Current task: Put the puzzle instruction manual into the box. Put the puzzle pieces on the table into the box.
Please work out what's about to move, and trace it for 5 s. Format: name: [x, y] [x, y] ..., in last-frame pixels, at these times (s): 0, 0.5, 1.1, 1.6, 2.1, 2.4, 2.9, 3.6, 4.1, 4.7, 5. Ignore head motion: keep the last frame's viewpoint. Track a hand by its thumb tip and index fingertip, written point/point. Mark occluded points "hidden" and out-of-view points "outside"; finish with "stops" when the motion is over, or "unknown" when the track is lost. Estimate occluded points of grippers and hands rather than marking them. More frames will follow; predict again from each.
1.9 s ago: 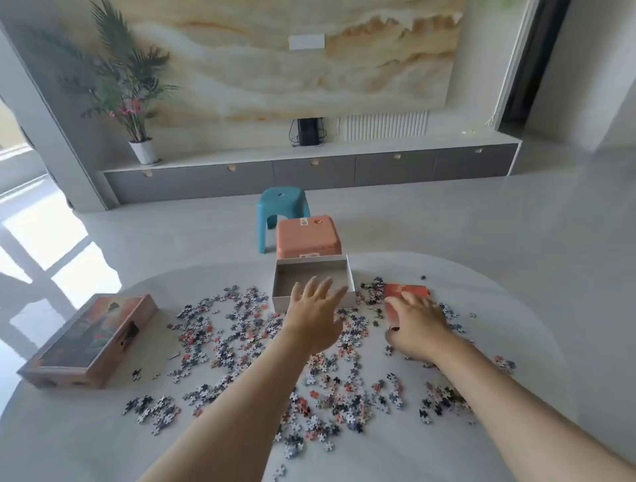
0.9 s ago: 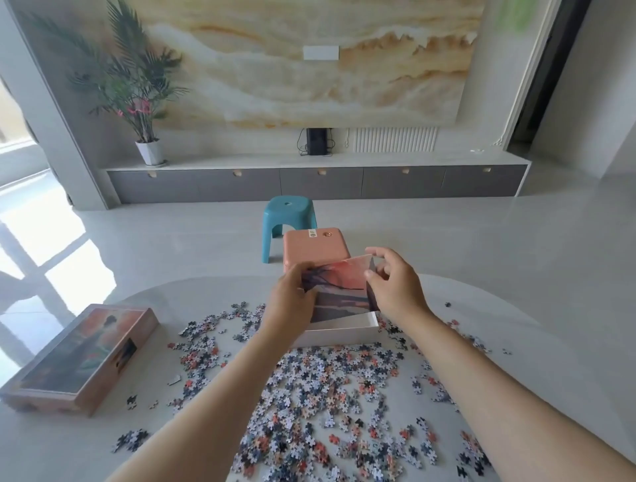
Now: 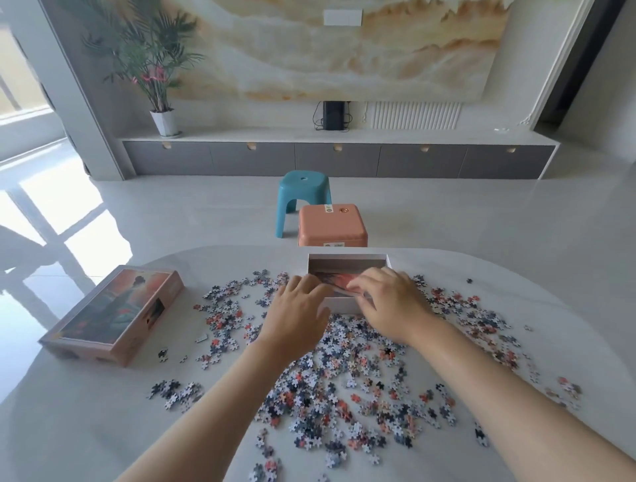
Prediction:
handful of puzzle pieces: hidden [334, 340] [341, 328] [346, 291] hidden hidden hidden hidden hidden hidden hidden
handful of puzzle pieces: hidden hidden hidden hidden [343, 335] [349, 347] [344, 338] [346, 291] hidden hidden hidden
handful of puzzle pieces: hidden hidden hidden hidden hidden hidden hidden hidden [353, 359] [348, 355] [360, 300]
left hand: [329, 306]/[334, 291] [332, 342]/[337, 330] [332, 324]/[342, 323] [330, 285]/[342, 274] [333, 315]/[341, 304] [344, 353]/[348, 331] [337, 340]/[341, 335] [335, 294]/[346, 284] [343, 366]/[345, 336] [346, 364]/[347, 342] [347, 347]/[345, 344]
right hand: [356, 293]/[346, 283] [341, 346]/[336, 316] [350, 332]/[343, 330] [360, 288]/[354, 274] [352, 327]/[346, 310] [346, 369]/[349, 323] [353, 339]/[344, 337] [361, 285]/[352, 281] [367, 381]/[357, 332] [361, 349]/[346, 349] [360, 301]/[353, 297]

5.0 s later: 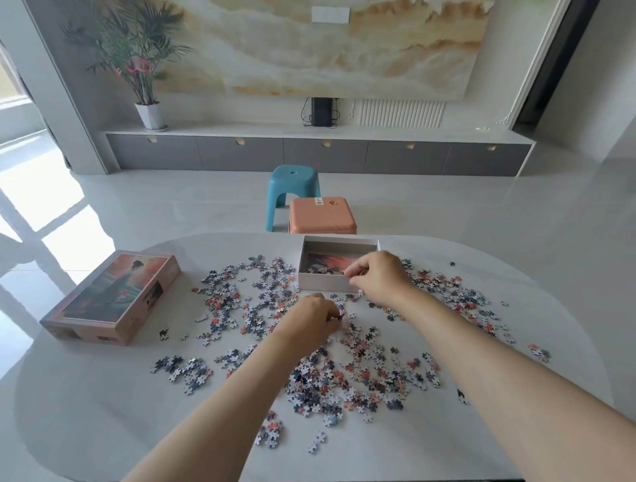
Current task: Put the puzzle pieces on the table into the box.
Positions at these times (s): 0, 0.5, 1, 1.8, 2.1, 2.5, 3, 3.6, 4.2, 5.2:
handful of puzzle pieces: hidden hidden [331, 321] [345, 273] [345, 269] hidden hidden hidden hidden hidden
handful of puzzle pieces: hidden hidden hidden hidden hidden hidden [345, 314] [354, 319] [345, 322] [355, 263]
left hand: [341, 320]/[339, 319] [331, 300]/[337, 300] [324, 328]/[327, 312] [333, 280]/[339, 278] [337, 252]/[341, 255] [339, 293]/[349, 296] [338, 313]/[348, 310] [351, 321]/[357, 309] [342, 329]/[341, 315] [349, 256]/[353, 257]
right hand: [352, 278]/[346, 275] [362, 267]/[345, 267] [343, 330]/[326, 300] [357, 270]/[348, 268] [355, 264]/[342, 258] [376, 286]/[350, 275] [366, 315]/[338, 302] [345, 344]/[347, 300] [351, 332]/[344, 318] [357, 273]/[349, 272]

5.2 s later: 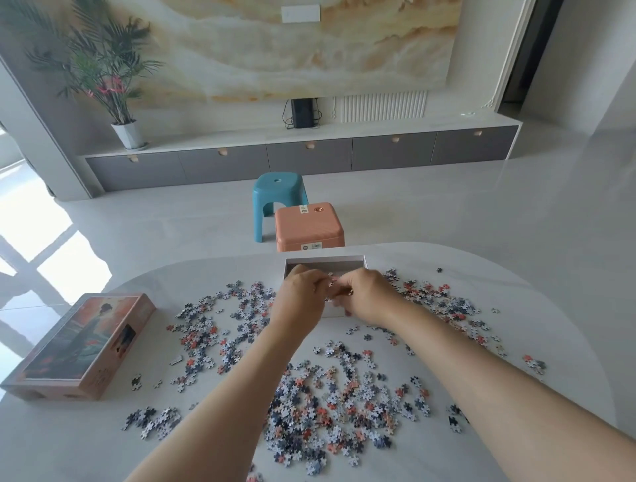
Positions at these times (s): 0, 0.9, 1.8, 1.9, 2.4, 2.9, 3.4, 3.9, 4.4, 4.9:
handful of puzzle pieces: hidden [333, 357] [331, 288] [330, 282] hidden hidden hidden hidden hidden hidden
handful of puzzle pieces: hidden hidden hidden hidden [299, 386] [287, 361] [272, 356] [284, 342] [328, 283] hidden
left hand: [325, 280]/[330, 280] [334, 363]/[333, 345] [322, 296]/[326, 297] [320, 279]/[323, 282] [295, 387]/[302, 350] [280, 349]/[285, 335] [267, 367]/[267, 348] [277, 348]/[282, 343] [314, 273]/[319, 281] [338, 321]/[347, 307]
right hand: [334, 298]/[326, 297] [337, 376]/[331, 351] [331, 296]/[332, 296] [331, 278]/[331, 281] [299, 403]/[297, 343] [284, 365]/[285, 341] [275, 364]/[269, 347] [291, 347]/[282, 343] [335, 272]/[330, 273] [384, 292]/[378, 279]

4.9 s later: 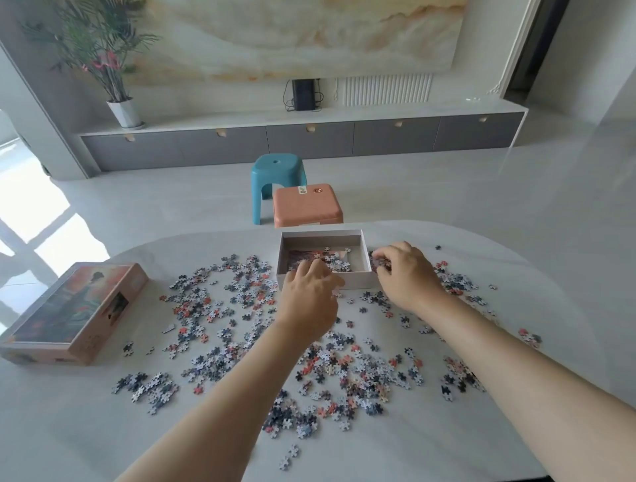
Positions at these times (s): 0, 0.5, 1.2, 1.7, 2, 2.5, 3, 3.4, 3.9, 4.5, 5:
handful of puzzle pieces: hidden [375, 310] [363, 313] [347, 311] [344, 259] [344, 258] hidden hidden hidden hidden hidden
handful of puzzle pieces: hidden hidden hidden hidden hidden hidden [381, 277] [382, 313] [363, 314] [347, 293] [340, 256]
left hand: [333, 292]/[343, 278] [380, 322]/[372, 283] [359, 323]/[351, 297] [341, 309]/[345, 307] [337, 266]/[338, 269] [332, 250]/[343, 246] [377, 311]/[373, 275] [372, 309]/[376, 301] [360, 325]/[359, 298] [341, 299]/[344, 297] [329, 250]/[333, 245]
right hand: [381, 265]/[376, 252] [384, 296]/[371, 281] [368, 334]/[365, 289] [354, 313]/[349, 306] [347, 258]/[353, 259] [377, 243]/[368, 240] [385, 292]/[376, 267] [402, 304]/[377, 306] [368, 327]/[359, 299] [355, 295]/[347, 292] [360, 255]/[341, 236]

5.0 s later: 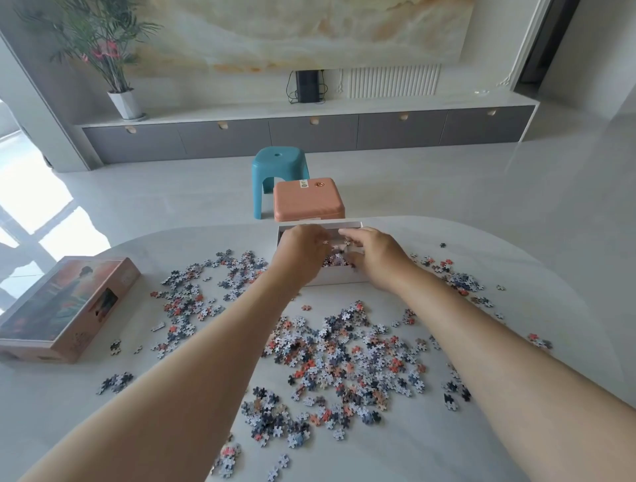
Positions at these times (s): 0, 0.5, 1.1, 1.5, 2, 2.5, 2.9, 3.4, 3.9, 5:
handful of puzzle pieces: hidden hidden [384, 341] [370, 340] [342, 329] [336, 307] [335, 246] hidden hidden hidden
handful of puzzle pieces: hidden hidden hidden hidden hidden hidden hidden hidden [200, 276] [230, 319]
left hand: [327, 247]/[331, 241] [359, 308]/[359, 295] [383, 350]/[377, 315] [359, 354]/[358, 318] [337, 343]/[333, 318] [322, 308]/[331, 304] [322, 240]/[329, 245] [282, 256]/[286, 244] [203, 284]/[192, 260] [211, 295]/[217, 276]
right hand: [360, 253]/[340, 233] [375, 283]/[367, 276] [402, 346]/[382, 315] [390, 360]/[382, 320] [355, 340]/[342, 308] [347, 306]/[338, 297] [347, 237]/[337, 237] [310, 256]/[297, 250] [203, 278]/[206, 250] [239, 305]/[238, 286]

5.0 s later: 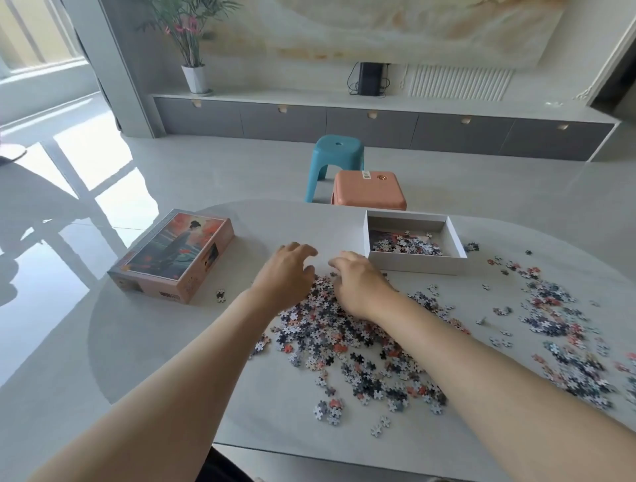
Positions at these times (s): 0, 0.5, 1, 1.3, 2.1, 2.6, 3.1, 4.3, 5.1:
handful of puzzle pieces: [324, 288] [340, 289] [376, 300] [381, 301] [405, 238] [411, 244] hidden hidden hidden
handful of puzzle pieces: hidden hidden hidden hidden hidden hidden [392, 294] [390, 292] [389, 246]
left hand: [312, 263]/[315, 247] [339, 271]/[343, 262] [368, 297]/[374, 276] [383, 311]/[370, 275] [394, 238]/[397, 229] [407, 247]/[410, 237] [383, 275]/[390, 263] [380, 291]/[385, 287] [374, 266]/[378, 257]
right hand: [335, 276]/[331, 259] [352, 278]/[348, 276] [394, 287]/[377, 284] [386, 315]/[383, 282] [432, 241]/[422, 235] [424, 244]/[415, 246] [414, 278]/[395, 275] [398, 291]/[387, 285] [405, 256]/[390, 254]

